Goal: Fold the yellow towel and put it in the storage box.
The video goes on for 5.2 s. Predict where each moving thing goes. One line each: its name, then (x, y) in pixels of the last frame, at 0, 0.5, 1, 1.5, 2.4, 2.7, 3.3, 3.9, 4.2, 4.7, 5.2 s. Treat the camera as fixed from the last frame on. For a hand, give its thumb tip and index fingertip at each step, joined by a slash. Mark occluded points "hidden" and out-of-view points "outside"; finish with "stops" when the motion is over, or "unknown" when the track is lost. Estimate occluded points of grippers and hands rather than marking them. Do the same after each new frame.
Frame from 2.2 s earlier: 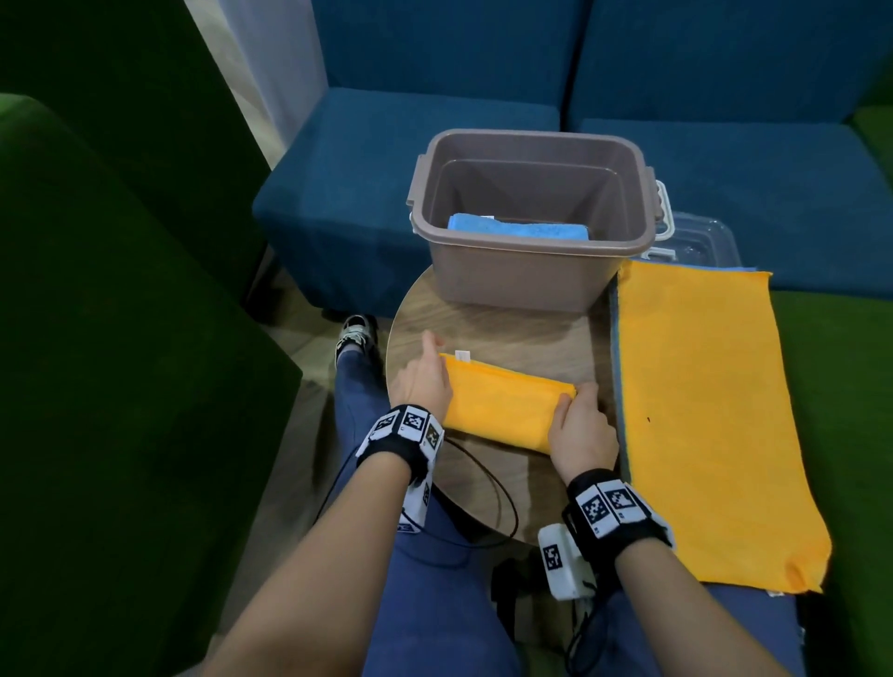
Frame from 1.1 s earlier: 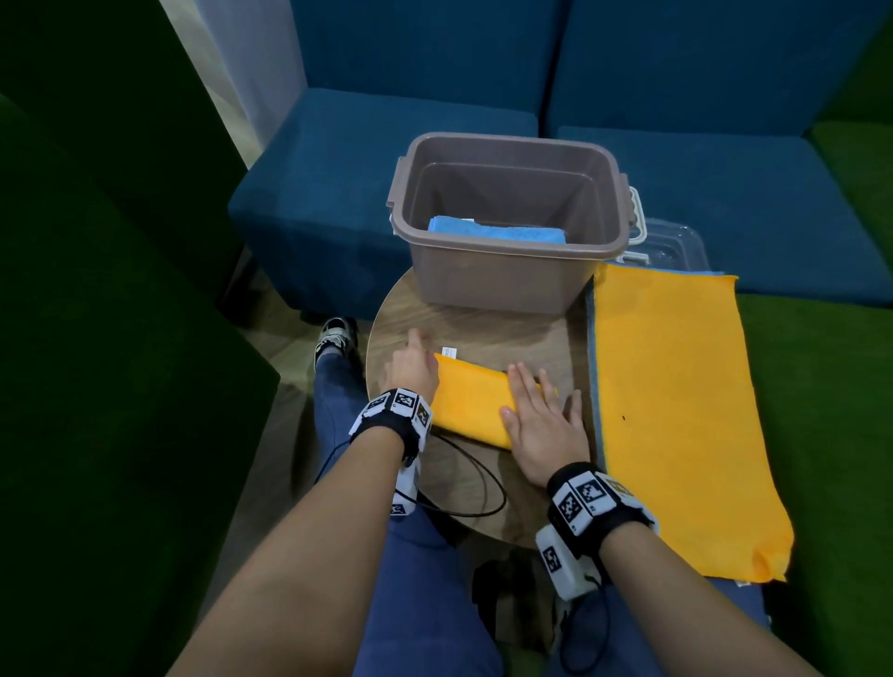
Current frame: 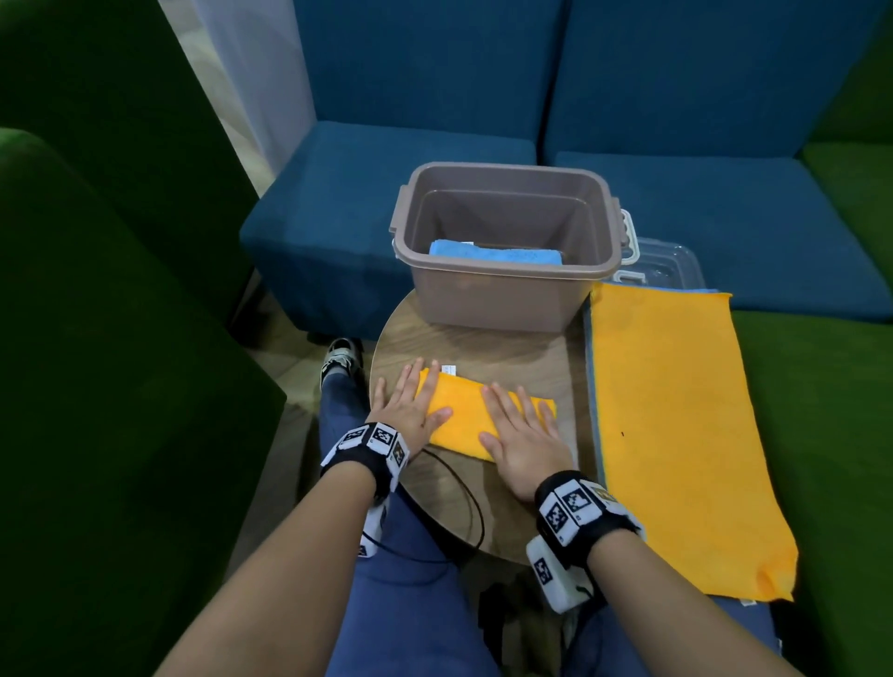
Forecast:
yellow towel: (480, 417) (480, 417) (480, 417) (480, 417) (483, 409) (487, 377) (530, 258) (526, 215) (494, 252) (495, 266) (491, 270)
grey-brown plastic storage box: (505, 248) (505, 248) (505, 248) (505, 248) (505, 248) (505, 248) (505, 248) (502, 289) (496, 302) stops
left hand: (449, 407)/(435, 363) (468, 466)/(489, 391) (462, 448)/(453, 372) (432, 445)/(452, 371) (440, 420)/(453, 367) (472, 340)/(465, 338) (463, 170)/(449, 226) (453, 337)/(462, 334) (492, 315)/(468, 317) (428, 259)/(434, 262) (456, 285)/(435, 279)
right hand: (480, 429)/(487, 388) (481, 462)/(514, 388) (452, 458)/(464, 389) (493, 450)/(515, 395) (530, 438)/(511, 376) (512, 421)/(512, 409) (570, 265)/(566, 259) (559, 182)/(552, 168) (512, 220)/(505, 214) (522, 236)/(511, 223) (532, 251)/(521, 269)

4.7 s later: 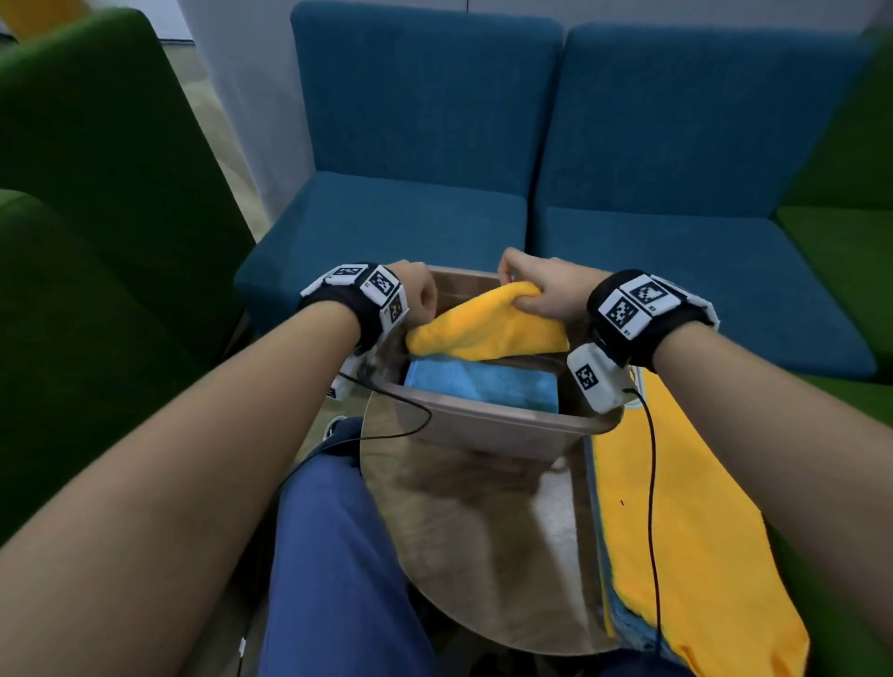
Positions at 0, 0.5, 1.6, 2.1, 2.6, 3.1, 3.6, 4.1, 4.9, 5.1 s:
yellow towel: (491, 327) (487, 329) (477, 350) (472, 292) stops
yellow towel: (684, 505) (684, 505) (684, 505) (684, 505) (684, 505) (684, 505) (684, 505) (684, 505) (691, 528) (690, 530)
grey-brown plastic storage box: (494, 366) (494, 366) (489, 368) (480, 305) (480, 294) (485, 299) stops
left hand: (424, 321)/(430, 324) (452, 348)/(431, 339) (463, 443)/(467, 422) (447, 350)/(458, 352) (445, 325)/(457, 331) (453, 325)/(468, 318) (521, 441)/(537, 399) (626, 565)/(601, 518) (625, 540)/(617, 539) (622, 513)/(614, 515)
right hand: (518, 301)/(507, 288) (528, 314)/(516, 331) (540, 364)/(537, 369) (536, 324)/(535, 330) (537, 324)/(543, 331) (543, 344)/(529, 326) (623, 424)/(621, 421) (617, 463)/(626, 459) (628, 463)/(608, 447) (637, 449)/(625, 442)

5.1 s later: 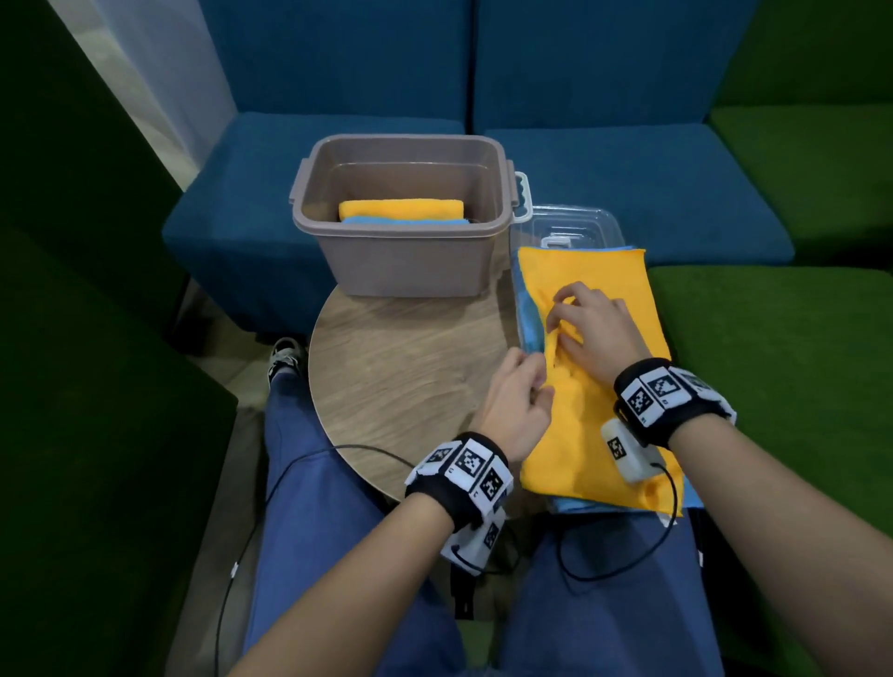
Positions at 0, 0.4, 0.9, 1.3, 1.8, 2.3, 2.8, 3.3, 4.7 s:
yellow towel: (589, 380) (495, 354) (467, 326) (466, 357) stops
left hand: (546, 389)/(536, 389) (449, 322)/(428, 318) (277, 294)/(280, 294) (340, 337)/(355, 331) (345, 407)/(346, 411) (329, 413)/(338, 414) (337, 409)/(343, 412) (337, 405)/(344, 411) (502, 345)/(494, 305)
right hand: (564, 338)/(553, 333) (577, 287)/(577, 280) (625, 261)/(635, 273) (568, 324)/(567, 323) (572, 415)/(565, 405) (577, 400)/(578, 401) (572, 418)/(579, 408) (615, 404)/(598, 416) (524, 373)/(534, 328)

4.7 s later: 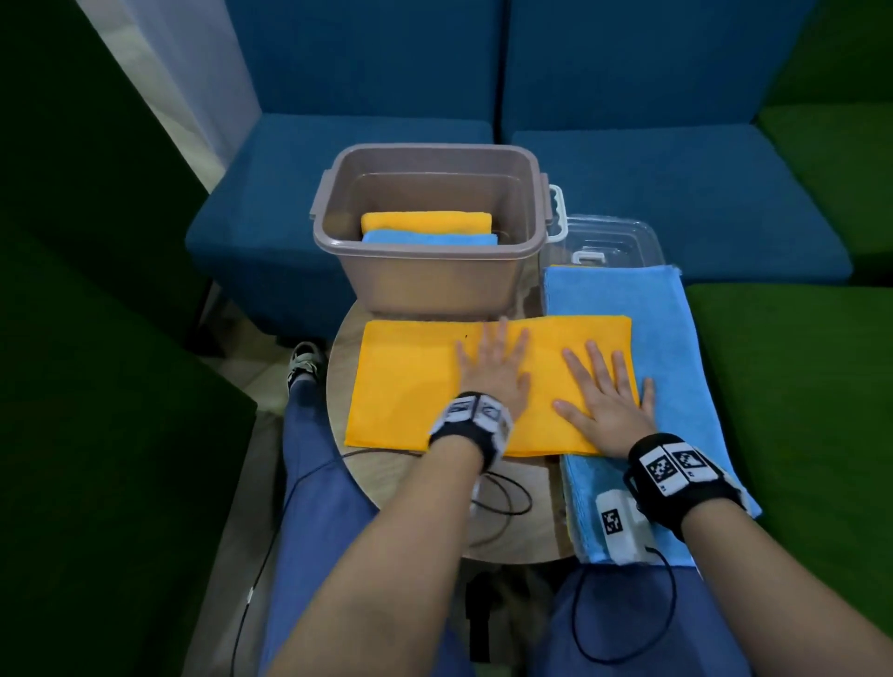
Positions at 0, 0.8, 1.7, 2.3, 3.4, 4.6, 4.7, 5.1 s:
yellow towel: (491, 387) (497, 387) (457, 391) (460, 392) (459, 391) (458, 400) (464, 380) (444, 338)
left hand: (529, 370)/(521, 327) (421, 377)/(376, 337) (392, 401)/(382, 353) (395, 401)/(381, 351) (409, 405)/(382, 351) (412, 379)/(413, 367) (397, 369)/(388, 369) (371, 346)/(374, 347)
right hand: (552, 402)/(564, 353) (596, 369)/(638, 361) (432, 375)/(439, 382) (392, 395)/(414, 370) (486, 385)/(505, 350) (467, 350)/(469, 332) (484, 324)/(481, 314) (492, 359)/(490, 341)

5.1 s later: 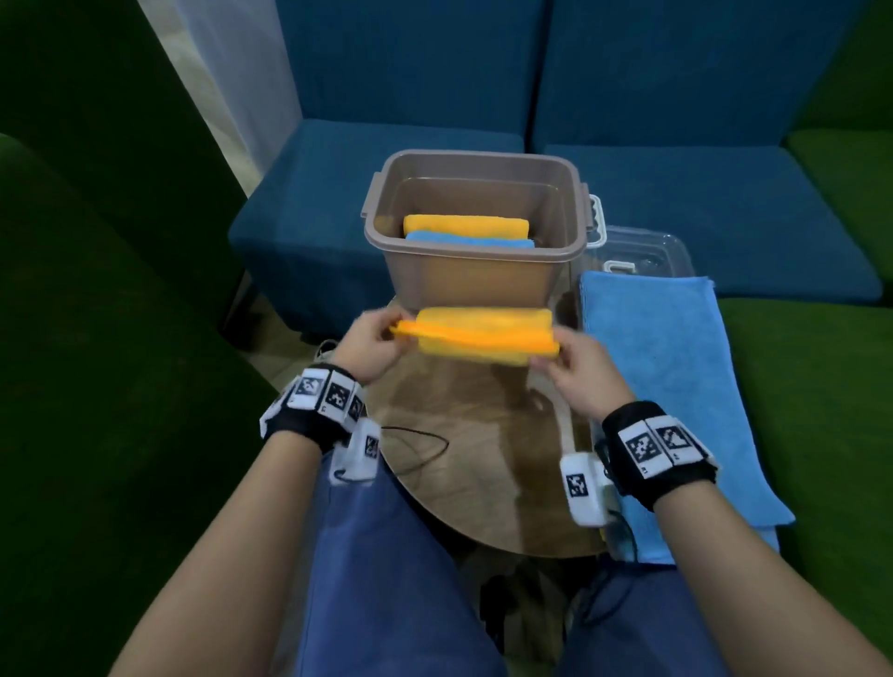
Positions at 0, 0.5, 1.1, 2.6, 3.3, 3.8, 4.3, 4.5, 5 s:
yellow towel: (483, 335) (480, 402) (482, 394) (479, 394) (480, 395) (505, 389) (498, 400) (509, 394) (537, 352)
left hand: (413, 339)/(416, 340) (430, 373)/(416, 381) (433, 358)/(419, 368) (455, 394)/(451, 353) (445, 436)/(439, 354) (469, 396)/(466, 383) (449, 314)/(439, 327) (463, 307)/(452, 312) (488, 260)/(474, 223)
right hand: (529, 356)/(527, 340) (528, 399)/(540, 388) (538, 378)/(549, 382) (502, 393)/(505, 358) (499, 434)/(506, 377) (489, 406)/(495, 369) (528, 383)/(528, 396) (540, 382)/(544, 405) (523, 346)/(520, 319)

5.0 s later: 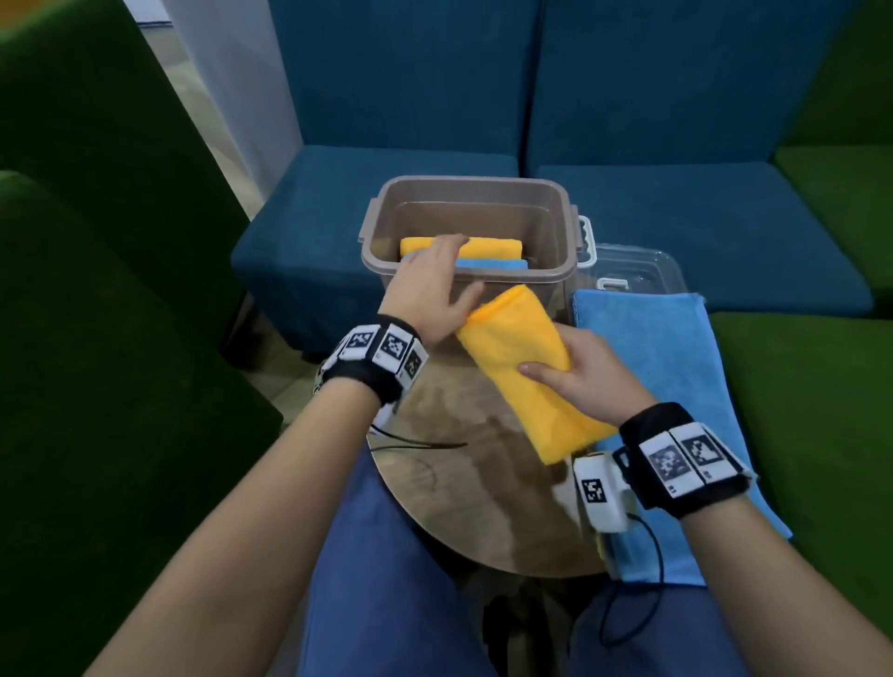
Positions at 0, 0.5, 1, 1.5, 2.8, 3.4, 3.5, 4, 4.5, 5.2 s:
yellow towel: (530, 371) (522, 231) (472, 274) (474, 276) (451, 307) (463, 312) (456, 311) (492, 301) (450, 304) (483, 303)
grey-brown plastic storage box: (470, 255) (472, 305) (488, 339) (488, 339) (479, 335) (494, 342) (494, 343) (502, 350) (498, 346) (496, 343)
left hand: (481, 283)/(467, 247) (457, 355)/(475, 335) (425, 319)/(440, 315) (459, 347)/(436, 329) (386, 291)/(383, 255) (385, 286)/(397, 252) (385, 291)/(396, 257) (394, 308)/(402, 265) (387, 309)/(395, 266) (391, 309)/(392, 257)
right hand: (516, 366)/(513, 340) (521, 235)/(529, 215) (484, 265)/(477, 265) (504, 251)/(492, 252) (474, 305)/(453, 306) (491, 299)/(469, 293) (484, 300)/(462, 292) (452, 317)/(441, 318) (439, 327)/(451, 330) (503, 343)/(480, 326)

